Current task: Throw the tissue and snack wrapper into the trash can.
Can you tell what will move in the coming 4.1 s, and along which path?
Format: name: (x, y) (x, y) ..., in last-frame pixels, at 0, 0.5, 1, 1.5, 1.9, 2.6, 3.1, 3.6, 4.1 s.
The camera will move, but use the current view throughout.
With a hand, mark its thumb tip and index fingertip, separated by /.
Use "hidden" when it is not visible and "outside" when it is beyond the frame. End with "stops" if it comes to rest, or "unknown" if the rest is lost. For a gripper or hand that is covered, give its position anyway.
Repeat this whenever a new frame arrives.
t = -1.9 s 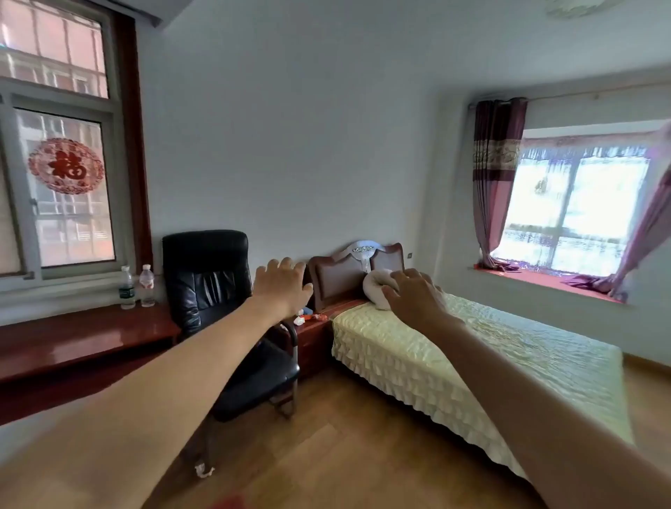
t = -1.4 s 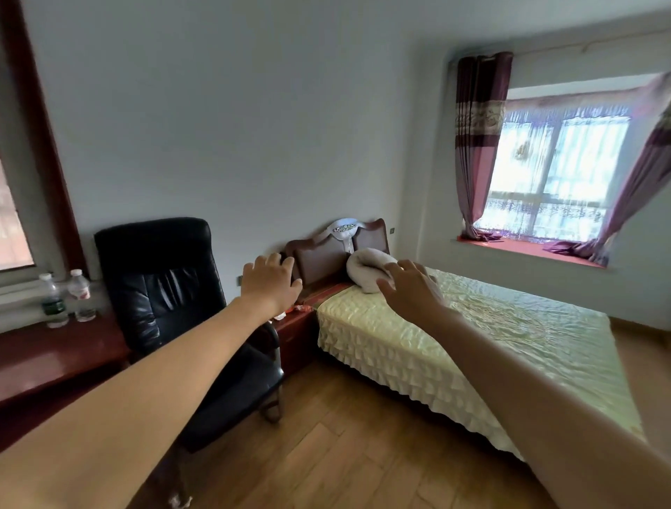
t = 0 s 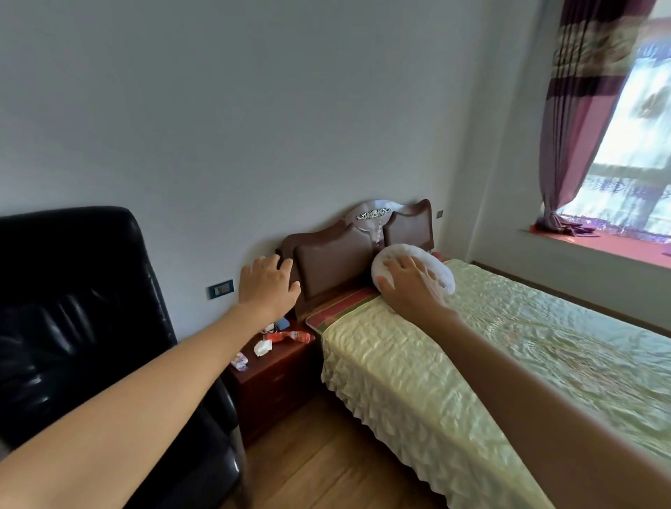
crumpled white tissue: (262, 347) (262, 347) (262, 347) (262, 347) (262, 347) (262, 347) (260, 349) (259, 338) (275, 289)
red snack wrapper: (288, 337) (288, 337) (288, 337) (288, 337) (288, 337) (288, 337) (278, 339) (279, 332) (309, 293)
left hand: (296, 280)/(287, 257) (301, 237)/(292, 226) (282, 233)/(273, 225) (246, 250)/(237, 244) (244, 286)/(235, 284) (273, 341)/(261, 337) (266, 356)/(257, 349) (262, 342)/(255, 338) (280, 293)/(274, 287)
right hand: (381, 275)/(386, 259) (355, 225)/(358, 218) (321, 220)/(320, 214) (280, 233)/(279, 230) (272, 270)/(270, 265) (282, 328)/(281, 322) (285, 338)/(279, 331) (284, 332)/(280, 326) (311, 294)/(310, 287)

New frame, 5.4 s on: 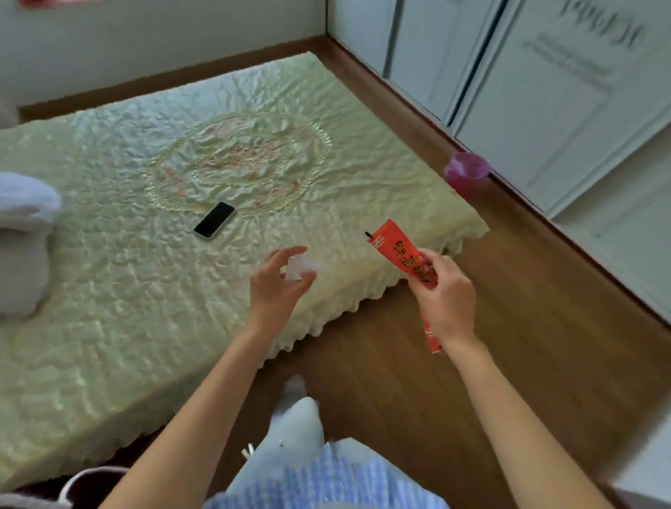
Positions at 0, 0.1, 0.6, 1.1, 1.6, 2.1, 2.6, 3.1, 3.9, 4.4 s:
crumpled white tissue: (300, 267) (335, 254) (455, 168) (522, 142) (560, 118) (540, 94) (503, 91) (477, 132) (462, 176) (461, 179)
red snack wrapper: (410, 261) (444, 261) (548, 200) (626, 180) (666, 128) (622, 79) (563, 67) (513, 103) (489, 145) (473, 163)
left hand: (316, 273)/(308, 250) (351, 260)/(346, 237) (474, 165)/(481, 145) (547, 133)/(558, 115) (593, 100)/(597, 84) (574, 70)/(570, 61) (535, 63)/(528, 56) (499, 104)/(493, 99) (475, 154)/(466, 154) (465, 156)/(459, 157)
right hand: (407, 273)/(415, 252) (440, 270)/(452, 251) (545, 202)/(564, 192) (624, 177)/(641, 172) (668, 122)/outside (626, 76)/(630, 72) (569, 66)/(567, 62) (519, 101)/(516, 98) (494, 142)/(492, 141) (472, 159)/(472, 157)

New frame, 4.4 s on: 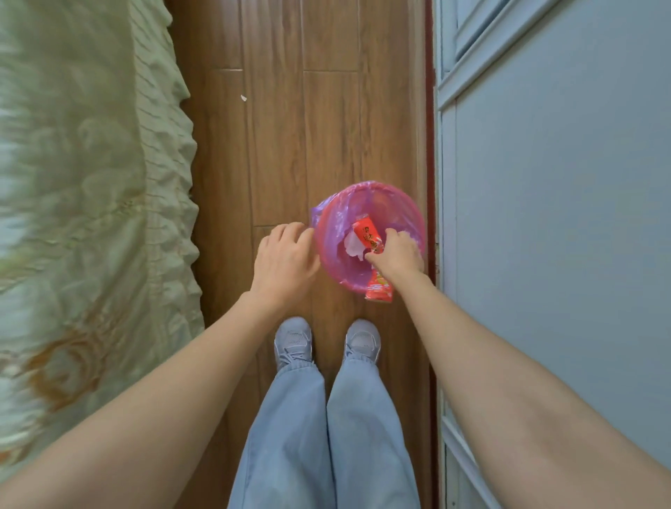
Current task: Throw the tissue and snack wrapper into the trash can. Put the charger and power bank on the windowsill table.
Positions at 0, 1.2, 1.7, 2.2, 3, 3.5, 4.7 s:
red snack wrapper: (374, 255) (381, 286) (381, 286) (381, 286) hidden hidden hidden

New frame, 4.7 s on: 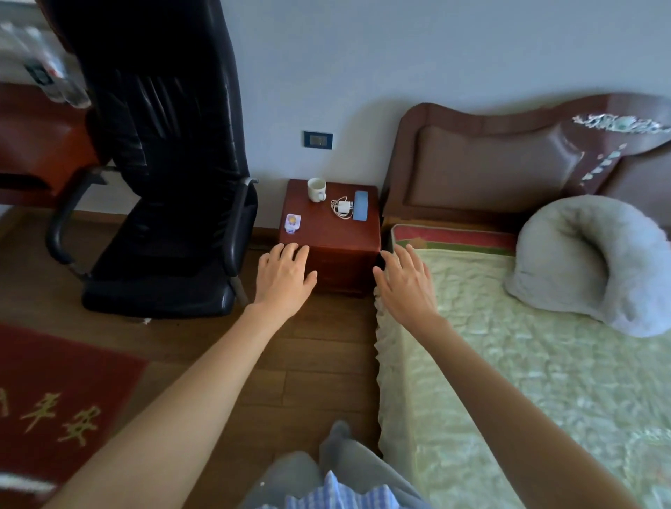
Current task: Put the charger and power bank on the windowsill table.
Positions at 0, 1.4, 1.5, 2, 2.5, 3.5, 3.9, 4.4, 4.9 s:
white charger with cable: (343, 207) (343, 207) (343, 207) (343, 207) (345, 207) (337, 209) (321, 184) (266, 192) (187, 304)
blue power bank: (361, 206) (361, 206) (361, 206) (359, 204) (363, 210) (363, 209) (344, 189) (300, 184) (235, 243)
left hand: (313, 272)/(303, 247) (339, 177)/(331, 172) (341, 183)/(334, 178) (341, 208)/(334, 199) (346, 216)/(342, 200) (342, 209)/(335, 208) (329, 186)/(319, 181) (280, 194)/(261, 185) (205, 300)/(174, 300)
right hand: (379, 267)/(386, 251) (368, 174)/(371, 171) (368, 180)/(370, 176) (355, 197)/(367, 189) (358, 210)/(370, 199) (358, 207)/(365, 194) (344, 188)/(344, 173) (308, 187)/(294, 163) (251, 251)/(223, 222)

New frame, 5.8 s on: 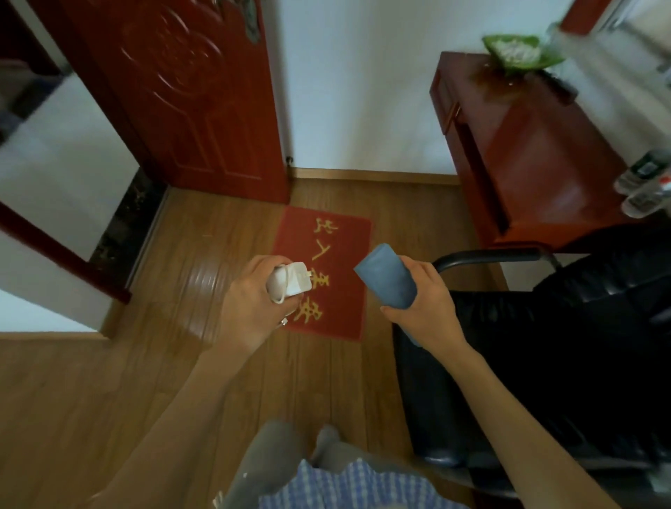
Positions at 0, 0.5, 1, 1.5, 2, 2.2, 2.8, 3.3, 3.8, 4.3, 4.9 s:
white charger with cable: (291, 280) (322, 147) (361, 87) (420, 43) (463, 14) (476, 5) (490, 44) (478, 72) stops
blue power bank: (388, 280) (393, 160) (416, 105) (460, 60) (490, 40) (493, 35) (520, 50) (516, 67) (516, 76) (540, 84) (539, 89)
left hand: (299, 300)/(289, 265) (327, 159)/(324, 136) (363, 95)/(365, 77) (421, 47)/(423, 32) (461, 17)/(468, 1) (473, 7)/outside (488, 43)/(496, 34) (474, 70)/(484, 65) (477, 64)/(481, 61) (477, 71)/(486, 71) (470, 95)/(482, 96)
right hand: (381, 307)/(399, 256) (384, 178)/(405, 143) (404, 118)/(431, 96) (448, 71)/(473, 56) (477, 52)/(504, 36) (480, 47)/(507, 34) (507, 59)/(532, 51) (504, 74)/(527, 70) (503, 82)/(527, 80) (528, 94)/(551, 88) (530, 98)/(550, 91)

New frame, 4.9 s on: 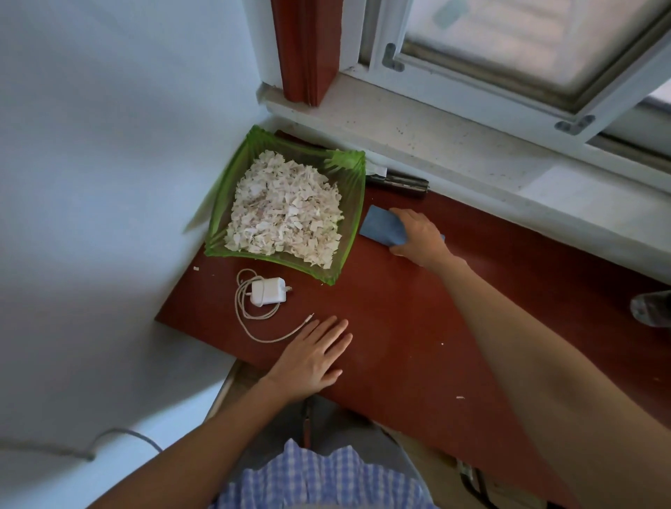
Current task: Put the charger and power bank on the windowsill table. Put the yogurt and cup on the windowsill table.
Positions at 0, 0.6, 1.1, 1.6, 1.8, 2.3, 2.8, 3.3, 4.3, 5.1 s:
blue power bank: (386, 228) (388, 211) (397, 216) (397, 216) (397, 216) (397, 216) hidden hidden hidden hidden
left hand: (339, 371)/(346, 336) (339, 369)/(347, 333) (340, 369)/(347, 334) (351, 371)/(357, 344) (362, 379)/(372, 357) (421, 477)/(436, 448) outside outside outside outside
right hand: (392, 254)/(394, 210) (393, 235)/(402, 195) (411, 255)/(424, 228) (433, 377)/(444, 365) (444, 437)/(460, 428) outside outside outside outside outside

